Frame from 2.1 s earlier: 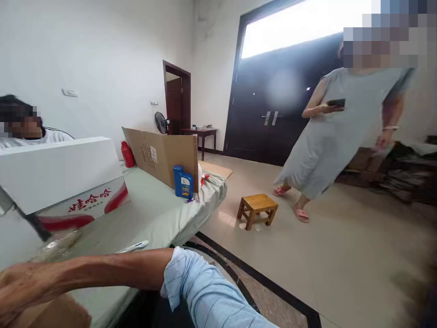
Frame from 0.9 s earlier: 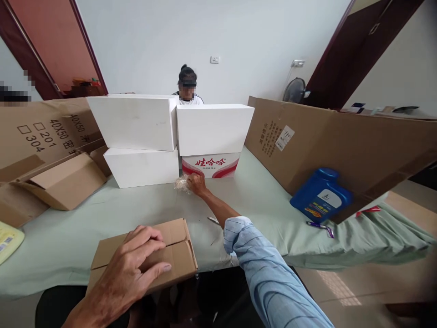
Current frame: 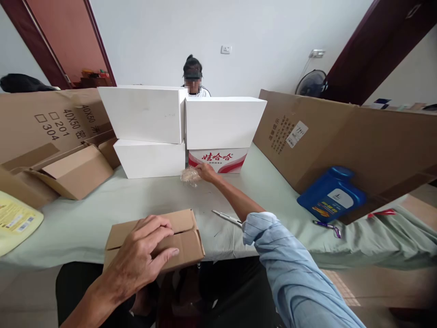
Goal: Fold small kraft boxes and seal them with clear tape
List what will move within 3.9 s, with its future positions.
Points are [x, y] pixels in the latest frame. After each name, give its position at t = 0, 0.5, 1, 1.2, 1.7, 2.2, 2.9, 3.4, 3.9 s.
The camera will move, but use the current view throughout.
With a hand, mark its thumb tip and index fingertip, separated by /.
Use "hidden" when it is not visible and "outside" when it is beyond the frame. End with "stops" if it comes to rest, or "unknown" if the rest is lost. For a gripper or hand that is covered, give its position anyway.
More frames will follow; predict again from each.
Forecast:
small kraft box: [158, 244] [155, 268] [157, 250] [160, 249] [157, 254] [164, 251] [169, 231] [167, 218] [356, 142]
left hand: [171, 242]/[174, 238] [155, 265]/[154, 261] [122, 246]/[129, 217] [130, 263]/[129, 213] [134, 268]/[129, 213] [116, 279]/[109, 229] [133, 224]/[103, 201] [140, 187]/[107, 170] [154, 191]/[149, 181]

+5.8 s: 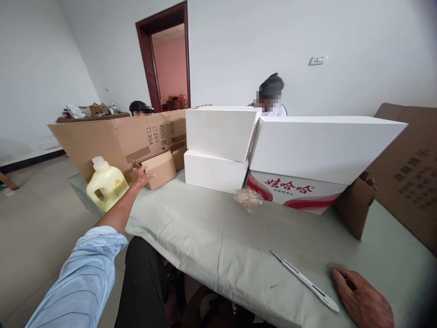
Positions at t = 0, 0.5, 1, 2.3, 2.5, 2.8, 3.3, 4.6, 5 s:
small kraft box: [158, 169] [155, 172] [155, 173] [192, 232] [193, 231] [199, 240] [216, 246] stops
white utility knife: [307, 282] [307, 282] [307, 282] [307, 282] [307, 282] [307, 282] [307, 282] [327, 276] [233, 256]
left hand: [156, 174]/[147, 168] [153, 172]/[144, 169] [144, 180]/[141, 180] [165, 256]/[162, 219] [171, 260]/[171, 231] [175, 260]/[176, 228] [180, 234]/[180, 238] [176, 279]/[174, 237] [176, 282]/[175, 240]
right hand: [332, 273]/[332, 274] [317, 275]/[315, 277] [333, 294]/[332, 296] [219, 270]/[225, 228] [218, 271]/[225, 231] [228, 286]/[230, 235] [255, 259]/[245, 258] [334, 283]/[328, 284] [250, 259]/[248, 259]

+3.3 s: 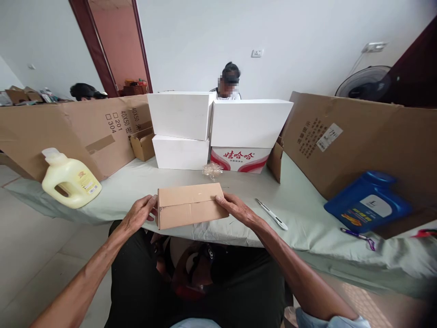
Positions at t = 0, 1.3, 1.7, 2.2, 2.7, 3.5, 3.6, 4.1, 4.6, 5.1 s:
small kraft box: [191, 205] [188, 206] [187, 207] [188, 208] [189, 209] [187, 210] [187, 210] [188, 208] [185, 210] [180, 211]
white utility knife: [272, 215] [259, 204] [193, 195] [197, 202] [194, 207] [189, 207] [190, 208] [231, 185] [242, 196] [265, 219]
left hand: [160, 197]/[161, 204] [162, 229]/[155, 203] [162, 231]/[156, 204] [164, 233]/[158, 205] [165, 234]/[160, 205] [164, 235]/[160, 206] [165, 235]/[161, 206] [163, 232]/[159, 201] [160, 226]/[162, 202] [163, 213]/[166, 204]
right hand: [214, 195]/[211, 203] [264, 206]/[262, 209] [211, 195]/[211, 198] [210, 203]/[210, 203] [209, 206]/[210, 210] [202, 205]/[209, 210] [201, 205]/[211, 211] [237, 190]/[239, 196] [231, 197]/[228, 194] [191, 211]/[191, 198]

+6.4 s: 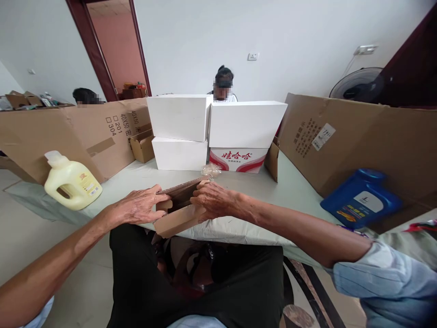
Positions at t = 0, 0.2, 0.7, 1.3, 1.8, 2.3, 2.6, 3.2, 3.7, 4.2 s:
small kraft box: [179, 208] [182, 207] [185, 205] [190, 197] [190, 190] [194, 189] [192, 188] [206, 183] [211, 178] [218, 177]
left hand: [162, 211]/[169, 203] [156, 219]/[171, 202] [160, 220]/[171, 198] [167, 204]/[155, 185] [170, 178]/[154, 168] [169, 183]/[167, 173] [169, 184]/[165, 174] [183, 201]/[166, 167] [191, 198]/[184, 199] [193, 199]/[189, 203]
right hand: [198, 217]/[199, 206] [201, 215]/[203, 206] [204, 208]/[209, 202] [209, 196]/[217, 192] [215, 194]/[214, 190] [224, 186]/[219, 184] [224, 198]/[218, 195] [234, 203]/[228, 198] [236, 205]/[228, 200] [247, 209]/[239, 202]

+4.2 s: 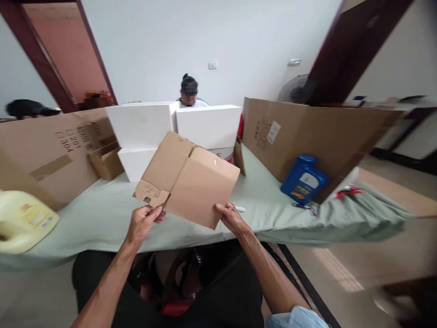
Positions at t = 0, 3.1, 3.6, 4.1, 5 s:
small kraft box: [106, 161] [106, 161] [111, 164] [119, 199] [170, 215]
left hand: [164, 206]/[161, 211] [112, 161]/[105, 151] [106, 161]/[106, 164] [82, 196]/[76, 206] [144, 247]/[133, 204]

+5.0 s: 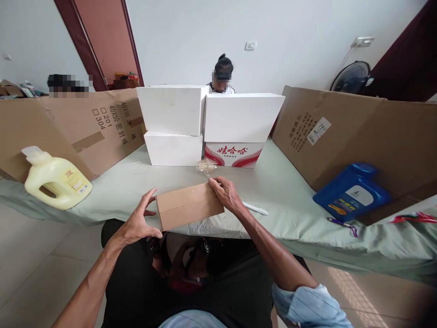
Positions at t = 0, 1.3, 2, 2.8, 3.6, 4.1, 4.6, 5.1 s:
white utility knife: [255, 209] [209, 204] [205, 202] [215, 196] [235, 201] [216, 201] [201, 205] [193, 207]
left hand: [164, 231]/[156, 188] [170, 222]/[165, 203] [170, 222]/[168, 203] [169, 221]/[165, 203] [160, 222]/[156, 203] [160, 223]/[157, 205] stops
right hand: [209, 178]/[208, 184] [214, 207]/[205, 203] [211, 202]/[210, 204] [222, 194]/[221, 198] [240, 203]/[237, 204] [225, 205]/[220, 202] [211, 208]/[209, 208] [201, 208]/[203, 211]

